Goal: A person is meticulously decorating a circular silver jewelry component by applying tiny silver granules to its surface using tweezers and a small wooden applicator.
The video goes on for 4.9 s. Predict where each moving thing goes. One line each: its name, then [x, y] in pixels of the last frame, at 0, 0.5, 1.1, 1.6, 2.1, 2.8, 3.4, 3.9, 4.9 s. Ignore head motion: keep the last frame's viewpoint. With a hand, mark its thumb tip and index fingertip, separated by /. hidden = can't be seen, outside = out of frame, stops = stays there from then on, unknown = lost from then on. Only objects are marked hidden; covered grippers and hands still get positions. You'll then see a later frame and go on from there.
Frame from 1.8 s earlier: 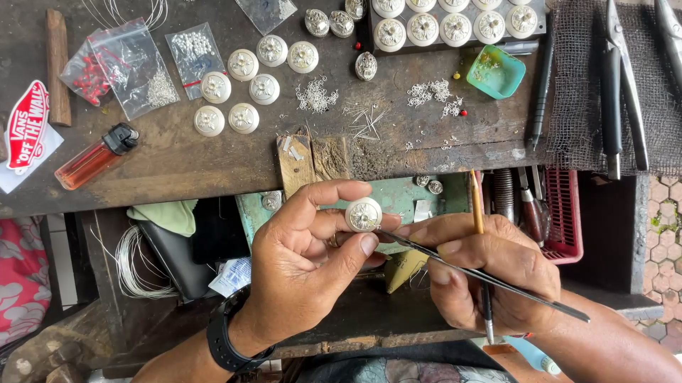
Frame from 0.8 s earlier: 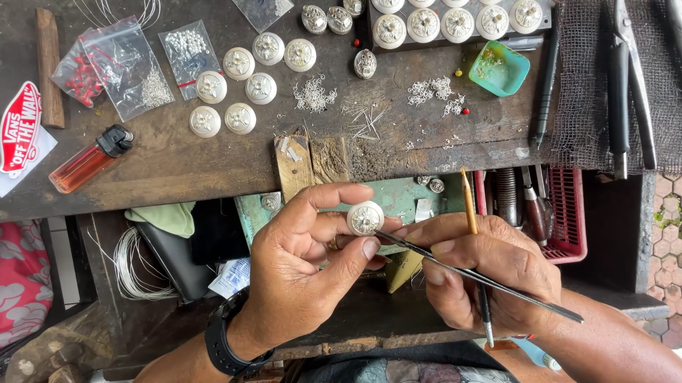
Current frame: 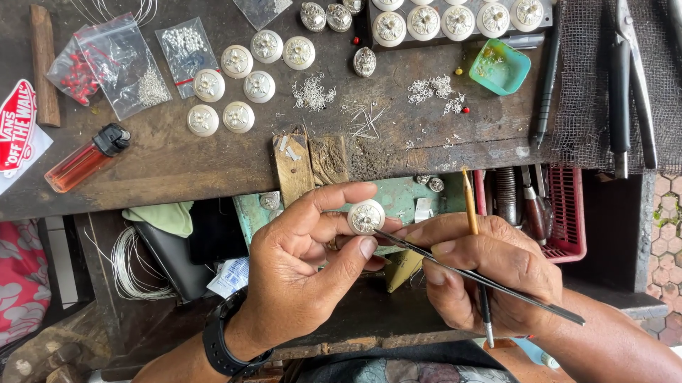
round silver jewelry dome: [365, 217] [366, 217] [365, 217] [366, 217] [365, 217] [362, 215] [348, 216] [355, 215] [334, 210]
dark metal tweezers: [480, 277] [477, 276] [478, 276] [479, 276] [477, 273] [482, 273] [476, 265] [465, 217] [457, 281]
thin wooden applicator brush: [477, 256] [475, 256] [476, 256] [479, 255] [477, 254] [482, 254] [477, 253] [473, 226] [462, 255]
left hand: [372, 243]/[373, 192] [373, 242]/[374, 192] [372, 241]/[373, 191] [372, 242]/[373, 191] [375, 244]/[369, 196] [373, 240]/[364, 196] [365, 240]/[345, 196] [372, 241]/[349, 195] [350, 232]/[330, 192]
right hand: [438, 269]/[447, 256] [432, 270]/[440, 259] [435, 272]/[445, 255] [436, 266]/[441, 262] [437, 266]/[444, 252] [438, 268]/[447, 252] [432, 260]/[433, 266] [441, 225]/[445, 210] [428, 265]/[431, 262]

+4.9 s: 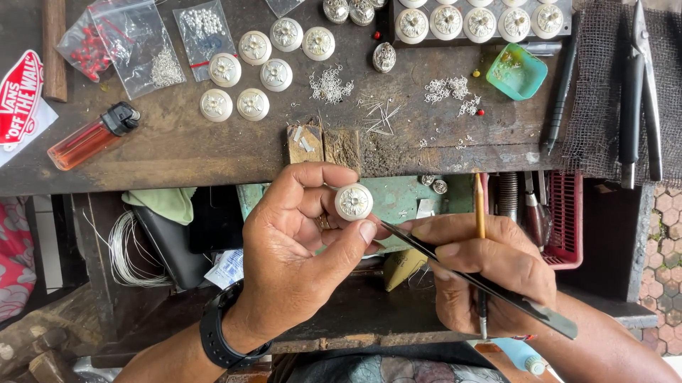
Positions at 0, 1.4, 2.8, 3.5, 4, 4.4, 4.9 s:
dark metal tweezers: [475, 279] [467, 282] [460, 288] [471, 277] [477, 265] [478, 261] [484, 257]
thin wooden applicator brush: [482, 253] [471, 259] [465, 264] [472, 256] [479, 248] [478, 247] [481, 243]
right hand: [447, 262]/[449, 259] [440, 277]/[434, 272] [424, 267]/[428, 260] [442, 259]/[438, 256] [443, 256]/[449, 252] [443, 254]/[444, 252] [447, 247]/[447, 256]

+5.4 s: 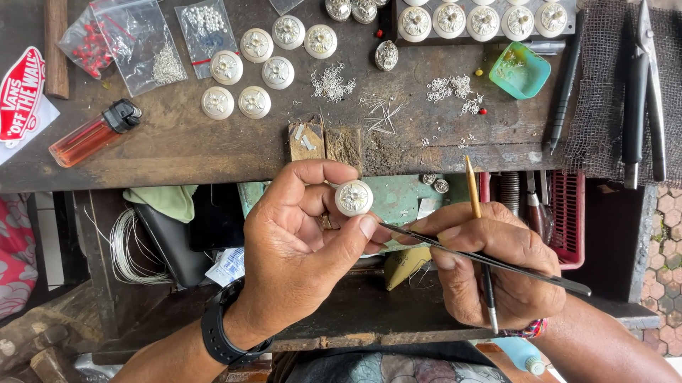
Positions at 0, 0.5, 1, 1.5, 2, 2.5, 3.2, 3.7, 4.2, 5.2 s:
round silver jewelry dome: [354, 198] [354, 200] [359, 202] [373, 204] [381, 211] stops
dark metal tweezers: [482, 257] [483, 262] [482, 258] [503, 255] [496, 262] [494, 261] stops
thin wooden applicator brush: [482, 244] [485, 248] [483, 247] [503, 243] [497, 248] [494, 248] [491, 247] stops
left hand: [370, 221]/[352, 179] [371, 222]/[351, 181] [375, 222]/[358, 181] [383, 231]/[381, 182] [389, 237]/[391, 186] [387, 236]/[389, 186] stops
right hand: [445, 248]/[449, 249] [444, 253]/[444, 253] [442, 252]/[446, 246] [470, 247]/[460, 257] [459, 254]/[457, 254] [459, 253]/[457, 253] [453, 253]/[452, 253] [454, 252]/[452, 255] [458, 251]/[456, 252] [451, 253]/[453, 249]

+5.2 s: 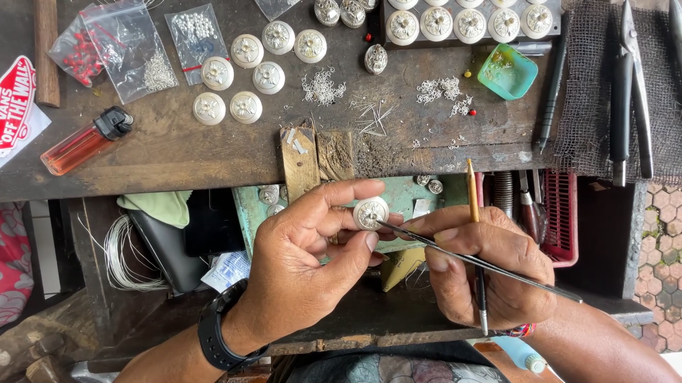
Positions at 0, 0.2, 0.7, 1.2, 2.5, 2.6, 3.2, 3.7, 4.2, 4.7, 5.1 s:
dark metal tweezers: [477, 261] [478, 263] [483, 252] [478, 255] [485, 256] [487, 255] [469, 197] [466, 197] [477, 204] [485, 264] [483, 262]
thin wooden applicator brush: [477, 247] [478, 248] [483, 243] [478, 245] [483, 243] [485, 243] [481, 210] [479, 211] [485, 215] [485, 247] [483, 246]
right hand: [440, 253]/[443, 250] [441, 254]/[447, 246] [443, 249]/[445, 254] [440, 248]/[448, 253] [442, 248]/[443, 252] [440, 250]/[443, 254] [449, 211]/[452, 197] [446, 209]/[448, 199] [456, 216]/[459, 201] [445, 256]/[443, 258] [446, 255]/[452, 247]

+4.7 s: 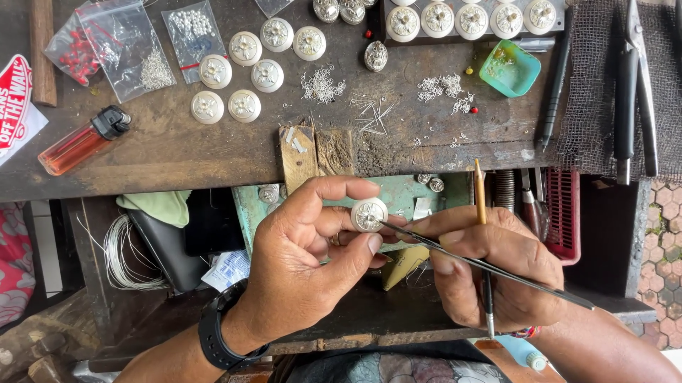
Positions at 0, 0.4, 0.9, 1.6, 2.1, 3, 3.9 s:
dark metal tweezers: [485, 265] [483, 262] [469, 286] [463, 287] [475, 286] [479, 272] [488, 274]
thin wooden applicator brush: [485, 248] [483, 246] [478, 260] [471, 263] [480, 261] [481, 251] [489, 252]
right hand: [445, 257]/[443, 259] [445, 256]/[451, 247] [434, 279]/[445, 252] [428, 278]/[440, 260] [441, 275]/[449, 255] [440, 264]/[445, 251] [449, 265]/[464, 247]

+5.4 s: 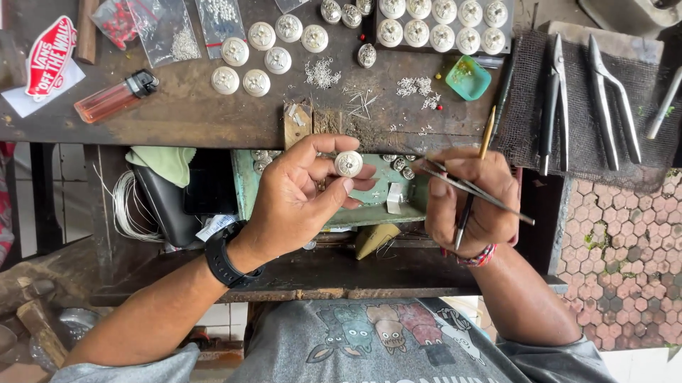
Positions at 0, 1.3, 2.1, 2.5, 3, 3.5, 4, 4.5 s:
round silver jewelry dome: [348, 164] [338, 148] [339, 150] [339, 150] [340, 150] [339, 151] [342, 147] [366, 156]
dark metal tweezers: [474, 190] [400, 182] [401, 186] [400, 186] [401, 186] [400, 187] [417, 179] outside
thin wooden applicator brush: [475, 179] [409, 172] [409, 176] [409, 176] [411, 178] [410, 179] [427, 169] outside
left hand: [351, 182]/[355, 146] [338, 166]/[348, 129] [338, 168]/[348, 132] [339, 169]/[347, 132] [338, 168]/[348, 132] [338, 169]/[348, 133] [346, 167]/[352, 129] [374, 174]/[373, 141]
right hand: [439, 178]/[450, 170] [389, 188]/[389, 169] [388, 195]/[390, 173] [387, 195]/[389, 172] [387, 196]/[392, 172] [385, 196]/[392, 172] [406, 183]/[407, 161] [670, 135]/outside

